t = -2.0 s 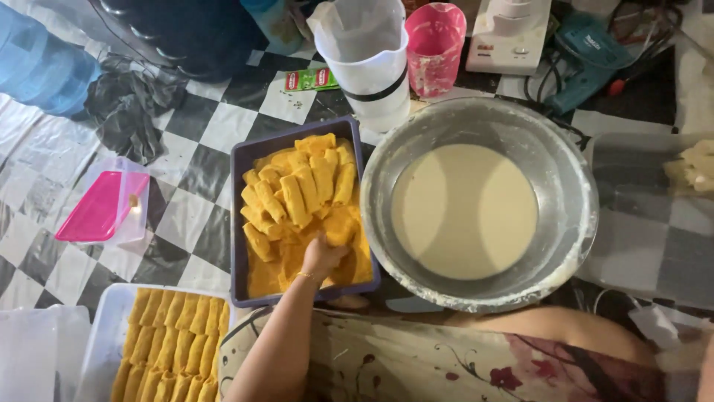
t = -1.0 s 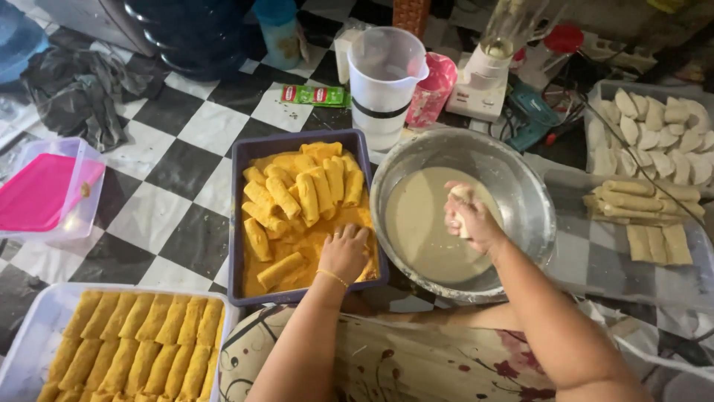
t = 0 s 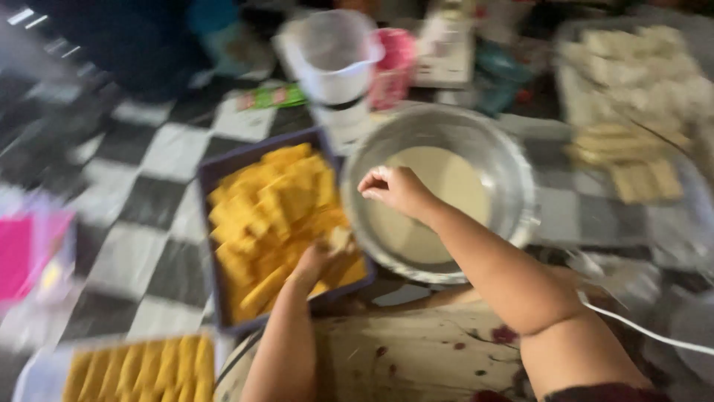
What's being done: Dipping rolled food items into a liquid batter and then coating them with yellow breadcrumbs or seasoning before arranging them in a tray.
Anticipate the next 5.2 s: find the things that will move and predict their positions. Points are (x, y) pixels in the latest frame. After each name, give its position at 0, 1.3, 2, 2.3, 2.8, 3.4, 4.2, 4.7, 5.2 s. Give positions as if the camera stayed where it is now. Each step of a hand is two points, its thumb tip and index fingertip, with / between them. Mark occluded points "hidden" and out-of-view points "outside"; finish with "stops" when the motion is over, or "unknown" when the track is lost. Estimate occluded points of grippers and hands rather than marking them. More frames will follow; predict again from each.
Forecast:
rolled pastry: (338, 239) (331, 244) (263, 250) (263, 257) (265, 271) stops
rolled pastry: (665, 178) hidden (438, 214) (447, 194) (439, 183) (338, 244) (337, 227) (336, 228) (241, 259)
rolled pastry: hidden hidden (657, 203) (657, 203) (657, 203) (657, 203) (611, 184) (594, 177) (429, 206)
left hand: (333, 247)/(331, 248) (338, 265)/(322, 241) (272, 266)/(248, 256) (264, 264)/(242, 252) (343, 257)/(335, 244) (344, 247)/(335, 244) (321, 231)/(316, 233) (339, 251)/(320, 230) (260, 264)/(238, 264)

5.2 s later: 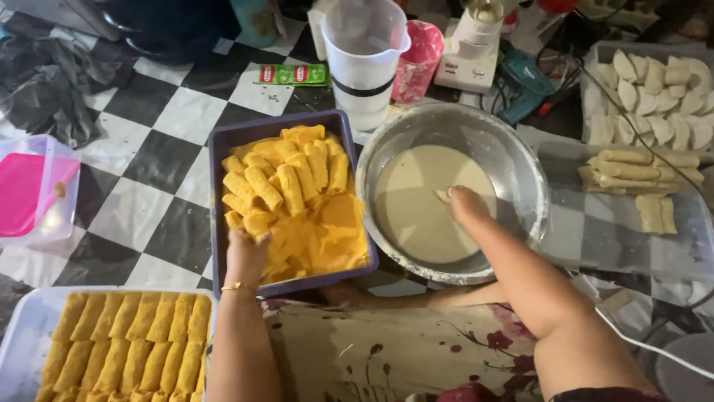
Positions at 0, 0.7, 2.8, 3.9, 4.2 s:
rolled pastry: (257, 226) (235, 243) stops
rolled pastry: (444, 197) (448, 175) (336, 228) (235, 207) (245, 226)
rolled pastry: (648, 213) (648, 213) (620, 196) (445, 192) (451, 190)
left hand: (272, 235)/(251, 232) (347, 232)/(346, 216) (345, 249)/(327, 239) (271, 212)/(223, 196) (301, 202)/(299, 204)
right hand: (442, 194)/(450, 194) (446, 183)/(447, 164) (615, 185)/(614, 175) (439, 180)/(435, 179) (449, 165)/(437, 175)

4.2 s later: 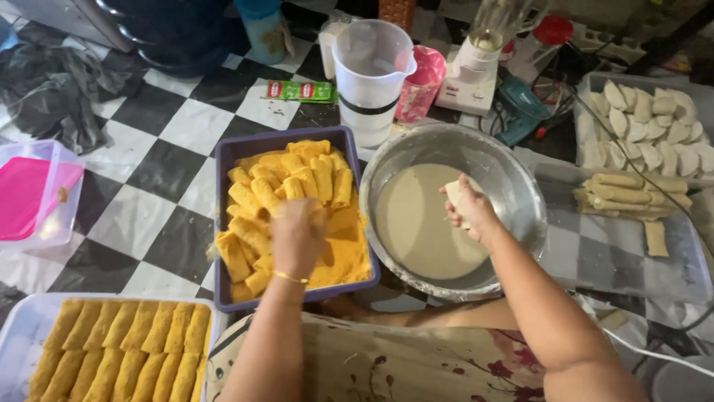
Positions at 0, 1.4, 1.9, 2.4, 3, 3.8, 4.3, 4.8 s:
rolled pastry: (459, 201) (338, 230) (343, 233) (331, 224) (257, 198) (251, 232) stops
rolled pastry: (656, 238) hidden hidden (597, 220) (449, 208) (457, 189) (359, 250) (326, 228)
left hand: (313, 208)/(311, 210) (323, 221)/(320, 230) (350, 254)/(339, 228) (337, 230)/(335, 230) (278, 194)/(232, 185) (373, 246)/(353, 221) (351, 221)/(347, 236) (347, 234)/(328, 228)

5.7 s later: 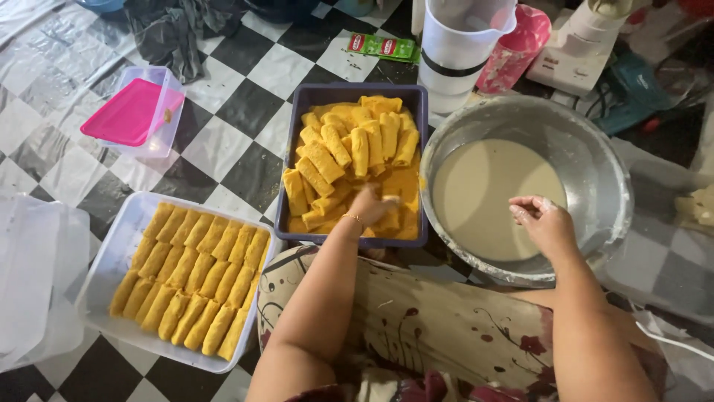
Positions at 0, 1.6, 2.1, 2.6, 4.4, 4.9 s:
rolled pastry: (390, 203) (309, 167) (159, 275) (153, 283) hidden hidden
crumb-coated roll: hidden hidden hidden hidden (319, 180) (129, 269)
left hand: (400, 207)/(389, 203) (315, 189)/(305, 160) (161, 277)/(155, 262) (163, 283)/(156, 285) (316, 193)/(312, 169) (135, 274)/(128, 264)
right hand: (511, 212)/(513, 205) (526, 213)/(527, 205) unknown

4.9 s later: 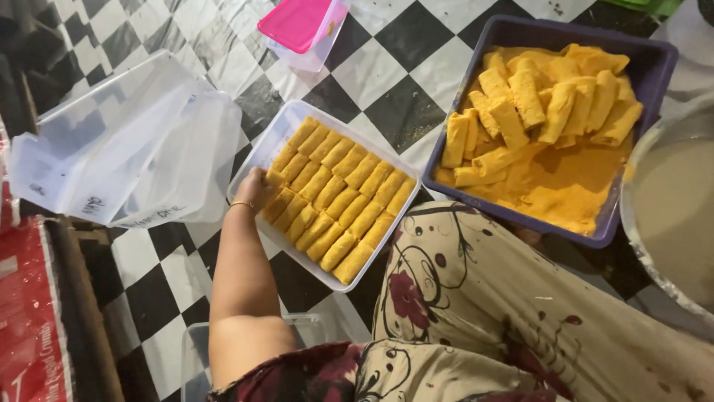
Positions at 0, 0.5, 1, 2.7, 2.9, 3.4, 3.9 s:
crumb-coated roll: (271, 182) (265, 191) (269, 212) stops
crumb-coated roll: hidden hidden (498, 114) (252, 190) (258, 205) stops
crumb-coated roll: hidden hidden hidden (484, 163) (484, 163) (443, 140) (472, 132)
left hand: (273, 187)/(267, 176) (278, 184)/(267, 178) (522, 131)/(503, 128) (279, 183)/(261, 172) (391, 157)/(399, 149) (496, 178)/(489, 167) (492, 160)/(488, 126)
right hand: (570, 321)/(570, 316) (559, 296)/(561, 292) outside (709, 257)/(710, 247) (710, 271)/outside outside outside

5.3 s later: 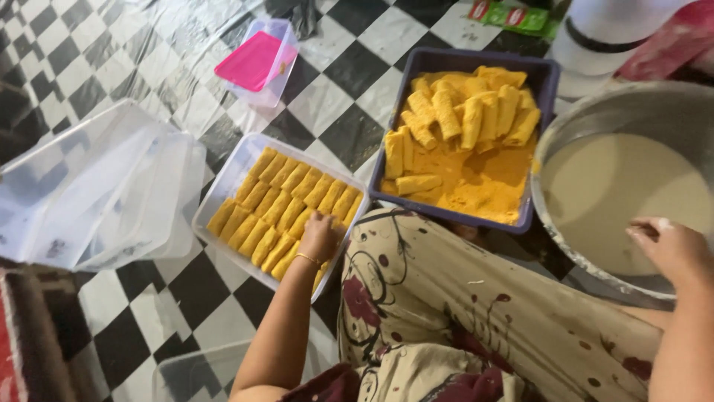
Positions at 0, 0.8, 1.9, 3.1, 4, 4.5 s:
rolled pastry: (394, 154) (394, 153) (356, 197) hidden hidden hidden
crumb-coated roll: hidden hidden (402, 155) (406, 148) (326, 225) hidden
left hand: (340, 230)/(338, 223) (429, 181)/(427, 156) (354, 195)/(345, 181) (406, 177)/(404, 157) (328, 225)/(325, 210) (341, 191)/(333, 181)

